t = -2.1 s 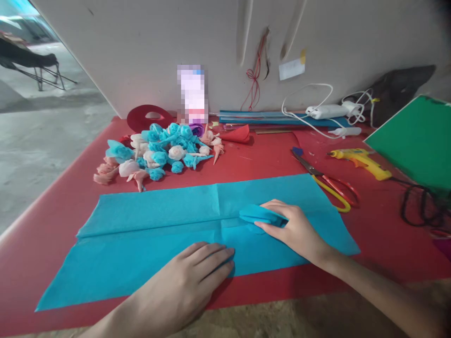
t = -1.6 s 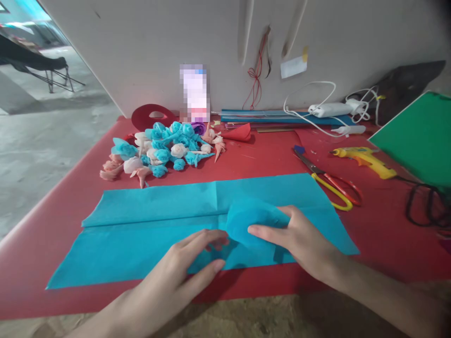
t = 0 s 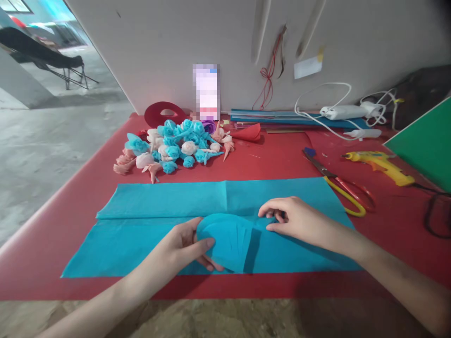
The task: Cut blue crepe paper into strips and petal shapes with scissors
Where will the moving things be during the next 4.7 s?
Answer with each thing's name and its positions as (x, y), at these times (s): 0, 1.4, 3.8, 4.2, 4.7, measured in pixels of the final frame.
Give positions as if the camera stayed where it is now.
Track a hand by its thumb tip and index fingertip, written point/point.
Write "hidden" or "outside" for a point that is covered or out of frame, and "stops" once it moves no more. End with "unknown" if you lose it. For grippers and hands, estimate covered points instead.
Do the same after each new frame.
long blue crepe paper sheet: (215, 208) (215, 208) (217, 267) (185, 248) (187, 237)
stack of blue paper petals: (225, 241) (222, 250) (250, 165) stops
left hand: (225, 241)/(221, 243) (225, 251)/(219, 251) (170, 216)/(181, 210) (225, 254)/(250, 232) (207, 256)/(228, 226)
right hand: (267, 224)/(260, 220) (220, 255)/(217, 234) (299, 211)/(293, 216) (281, 207)/(274, 213) (281, 198)/(274, 199)

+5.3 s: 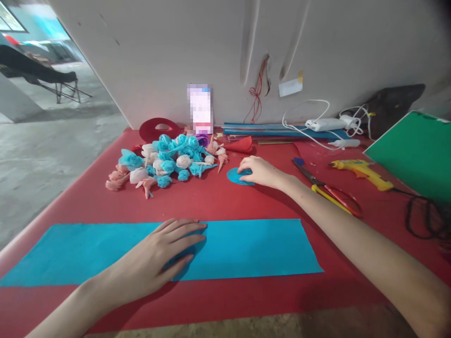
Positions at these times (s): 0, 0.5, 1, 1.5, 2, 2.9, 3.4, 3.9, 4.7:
long blue crepe paper sheet: (176, 252) (176, 252) (176, 252) (176, 252) (176, 252) (176, 252) (176, 252) (176, 252) (148, 243)
yellow and red handled scissors: (321, 188) (321, 188) (321, 188) (321, 188) (321, 188) (321, 188) (328, 188) (338, 199) (364, 228)
small blue petal template: hidden hidden (247, 177) (269, 182) (269, 182) (302, 161) (306, 162) stops
left hand: (189, 252)/(210, 242) (190, 250)/(209, 242) (194, 251)/(209, 239) (249, 184)/(244, 177) (245, 180)/(244, 180) (236, 234)/(247, 229) (224, 232)/(234, 220) (212, 224)/(218, 218) (223, 244)/(233, 222)
right hand: (240, 178)/(238, 176) (244, 181)/(237, 175) (244, 178)/(242, 175) (269, 186)/(264, 188) (270, 186)/(267, 188) (301, 166)/(296, 162) (331, 204)/(319, 184) unknown

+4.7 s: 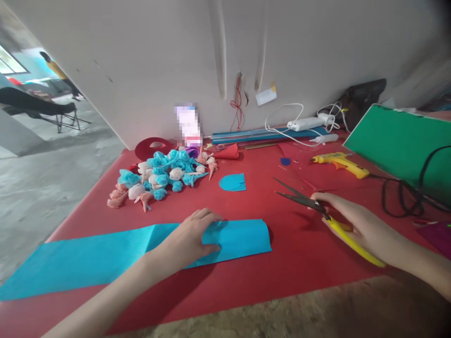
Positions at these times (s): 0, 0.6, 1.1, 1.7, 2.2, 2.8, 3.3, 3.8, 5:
long blue crepe paper sheet: (147, 250) (151, 249) (152, 248) (158, 245) (159, 243) (156, 248) (155, 247) (169, 259) (157, 272)
yellow and red handled scissors: (323, 212) (319, 218) (312, 221) (307, 219) (308, 218) (308, 219) (308, 219) (309, 219) (321, 208)
left hand: (216, 245)/(224, 223) (213, 229)/(224, 215) (214, 231)/(221, 221) (218, 229)/(224, 222) (218, 221)/(219, 221) (208, 263)/(218, 264) (201, 245)/(213, 250) (168, 230)/(178, 206) (218, 281)/(235, 258)
right hand: (324, 221)/(310, 199) (312, 224)/(305, 207) (309, 227)/(301, 210) (312, 225)/(300, 210) (312, 225)/(301, 210) (310, 224)/(300, 209) (311, 224)/(300, 209) (312, 225)/(301, 210) (308, 214)/(315, 202)

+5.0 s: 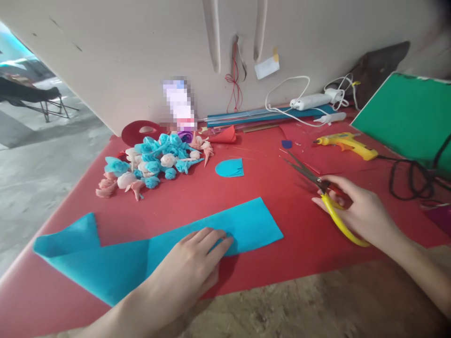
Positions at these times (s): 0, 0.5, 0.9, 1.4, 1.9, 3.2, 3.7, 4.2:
long blue crepe paper sheet: (148, 263) (175, 243) (172, 248) (157, 253) (157, 236) (158, 239) (183, 253) (174, 262)
yellow and red handled scissors: (326, 192) (304, 190) (311, 174) (288, 192) (284, 197) (311, 190) (316, 191) (297, 208)
left hand: (214, 267)/(232, 245) (211, 222)/(216, 231) (153, 217)/(159, 221) (130, 211)/(137, 227) (210, 224)/(223, 211) (182, 228)/(196, 222) (184, 255)/(198, 247) (200, 219)/(201, 213)
right hand: (310, 199)/(317, 187) (293, 219)/(285, 191) (296, 191)/(306, 192) (286, 213)/(289, 205) (278, 213)/(276, 201) (298, 203)/(290, 193) (298, 208)/(294, 192) (294, 220)/(288, 205)

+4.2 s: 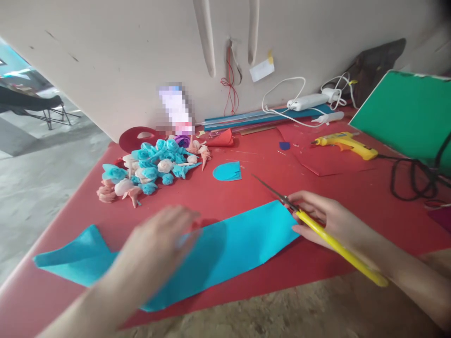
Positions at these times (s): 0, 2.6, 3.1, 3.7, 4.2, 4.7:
long blue crepe paper sheet: (169, 272) hidden (141, 258) (198, 238) (183, 214) (195, 239)
yellow and red handled scissors: (296, 212) (248, 166) (246, 196) (263, 200) (294, 186) (293, 246)
right hand: (292, 225)/(286, 210) (220, 197)/(224, 174) (241, 226)/(240, 204) (263, 219)/(256, 201) (286, 199)/(277, 181) (284, 256)/(276, 237)

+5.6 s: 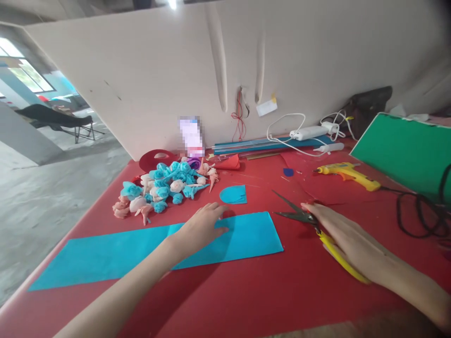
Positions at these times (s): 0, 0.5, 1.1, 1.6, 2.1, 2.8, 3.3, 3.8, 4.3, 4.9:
long blue crepe paper sheet: (168, 247) (156, 248) (152, 250) (157, 248) (158, 247) (164, 244) stops
yellow and red handled scissors: (317, 225) (311, 227) (312, 232) (302, 238) (292, 238) (299, 242) (296, 240) (295, 244) (298, 246) (302, 250)
left hand: (226, 227)/(230, 216) (215, 226)/(223, 222) (248, 225)/(253, 213) (244, 212)/(256, 209) (243, 232)/(257, 224) (246, 240)/(257, 224) (251, 250)/(262, 225) (252, 253)/(265, 227) (252, 252)/(265, 227) (243, 242)/(262, 229)
right hand: (320, 231)/(303, 206) (321, 230)/(299, 211) (326, 231)/(298, 213) (320, 233)/(286, 225) (309, 229)/(276, 227) (314, 234)/(286, 235) (317, 233)/(284, 232) (308, 232)/(283, 235) (318, 236)/(290, 239) (316, 246)/(288, 233)

